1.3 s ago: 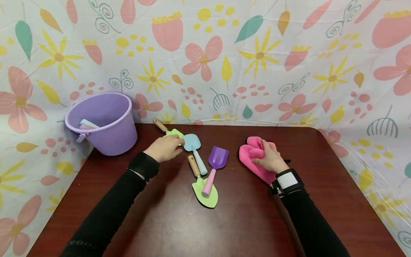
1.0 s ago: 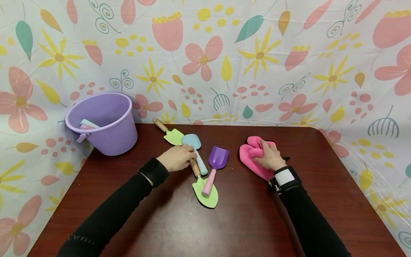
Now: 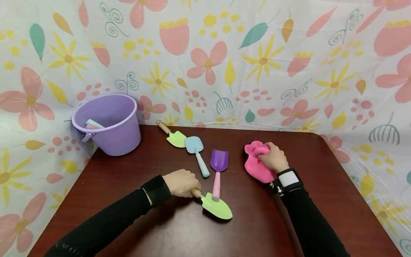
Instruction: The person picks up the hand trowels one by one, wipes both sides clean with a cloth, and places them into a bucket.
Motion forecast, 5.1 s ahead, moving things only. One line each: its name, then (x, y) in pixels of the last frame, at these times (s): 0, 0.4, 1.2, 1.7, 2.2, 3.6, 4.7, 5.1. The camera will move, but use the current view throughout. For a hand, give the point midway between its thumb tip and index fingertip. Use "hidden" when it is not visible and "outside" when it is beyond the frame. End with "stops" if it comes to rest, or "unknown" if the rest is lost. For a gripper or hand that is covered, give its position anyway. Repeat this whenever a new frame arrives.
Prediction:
green pointed trowel with wooden handle: (209, 202) (214, 211) (208, 149) (214, 133) (213, 134) (217, 137) stops
pink cloth with black trim: (260, 161) (263, 154) (261, 139) (241, 133) (218, 135) (240, 133) (216, 139) (230, 135)
left hand: (199, 196) (202, 204) (201, 158) (212, 144) (215, 142) (215, 146) (212, 146) (217, 145)
right hand: (268, 150) (272, 141) (273, 126) (254, 122) (225, 133) (253, 123) (223, 134) (238, 128)

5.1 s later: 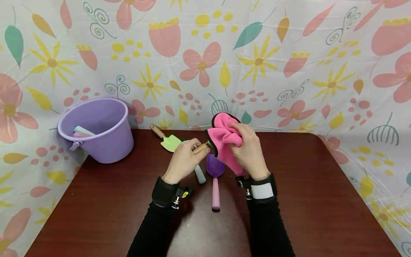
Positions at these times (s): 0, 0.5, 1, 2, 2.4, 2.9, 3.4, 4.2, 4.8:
green pointed trowel with wooden handle: (210, 143) (212, 141) (210, 133) (219, 145) (218, 146) (218, 143) (220, 142) (220, 145) (218, 140)
pink cloth with black trim: (225, 140) (240, 138) (244, 140) (239, 138) (251, 135) (247, 139) (237, 146) (247, 142) (242, 140)
left hand: (212, 150) (212, 150) (211, 145) (216, 160) (214, 160) (213, 156) (215, 157) (214, 159) (210, 155)
right hand: (234, 132) (251, 126) (259, 127) (253, 121) (265, 119) (259, 122) (250, 127) (261, 124) (256, 123)

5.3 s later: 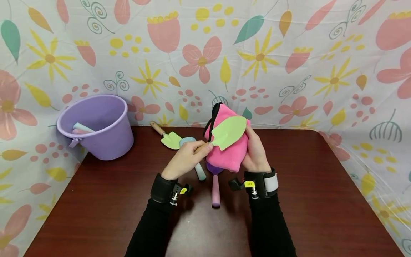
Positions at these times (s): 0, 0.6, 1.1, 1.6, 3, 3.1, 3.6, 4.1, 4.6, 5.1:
green pointed trowel with wooden handle: (218, 140) (215, 137) (213, 136) (212, 137) (114, 115) (102, 114) (91, 128) (97, 128) hidden hidden
pink cloth with black trim: (228, 141) (245, 133) (253, 131) (260, 131) (277, 158) (277, 160) (273, 168) (269, 173) stops
left hand: (211, 152) (209, 150) (207, 149) (205, 150) (111, 119) (100, 118) (84, 131) (97, 133) (106, 130) (106, 121)
right hand: (245, 121) (264, 116) (275, 115) (285, 116) (286, 142) (287, 143) (280, 152) (274, 161) stops

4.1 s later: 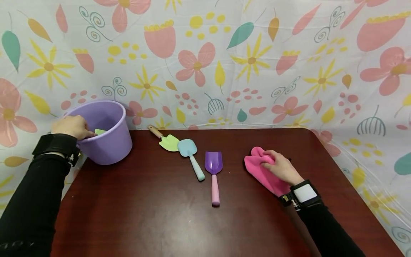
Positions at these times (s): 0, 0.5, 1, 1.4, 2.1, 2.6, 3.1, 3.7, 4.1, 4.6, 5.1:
purple shovel with pink handle: (214, 174) (214, 174) (214, 174) (214, 174) (214, 174) (214, 174) (214, 174) (219, 173) (212, 155) (207, 145) (206, 144)
pink cloth with black trim: (265, 171) (265, 171) (266, 171) (266, 171) (266, 171) (264, 170) (261, 168) (261, 165) (257, 149) (230, 143) (214, 144)
left hand: (97, 137) (106, 135) (106, 125) (115, 115) (175, 137) (213, 172) (225, 186) (220, 182) (214, 165) (209, 153) (211, 151)
right hand: (269, 159) (268, 160) (269, 159) (273, 159) (271, 159) (268, 160) (265, 159) (268, 157) (264, 138) (239, 131) (219, 140)

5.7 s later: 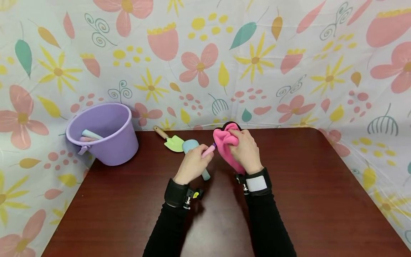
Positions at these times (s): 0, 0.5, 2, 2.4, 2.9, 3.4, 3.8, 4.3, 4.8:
purple shovel with pink handle: (214, 146) (215, 148) (216, 145) (216, 146) (216, 144) (211, 145) (216, 141) (220, 139) (226, 144)
pink cloth with black trim: (227, 146) (234, 143) (237, 144) (245, 142) (229, 141) (221, 145) (242, 139) (246, 139) (235, 140)
right hand: (234, 137) (244, 133) (243, 134) (253, 130) (239, 133) (228, 137) (252, 126) (256, 125) (251, 123)

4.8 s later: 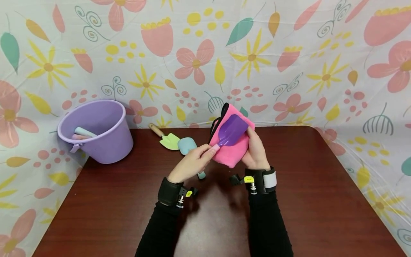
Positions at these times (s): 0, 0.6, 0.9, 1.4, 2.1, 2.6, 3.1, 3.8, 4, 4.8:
purple shovel with pink handle: (222, 143) (219, 146) (215, 145) (212, 136) (215, 138) (215, 142) (213, 141) (219, 141) (221, 145) (218, 148)
pink cloth with black trim: (231, 138) (244, 131) (252, 129) (248, 130) (243, 131) (254, 129) (261, 128) (230, 136) (235, 134) (263, 129)
left hand: (221, 155) (213, 159) (209, 157) (210, 148) (213, 151) (212, 155) (210, 152) (217, 155) (219, 159) (215, 160)
right hand: (247, 121) (260, 119) (270, 117) (267, 118) (261, 118) (271, 116) (279, 115) (246, 120) (252, 119) (283, 116)

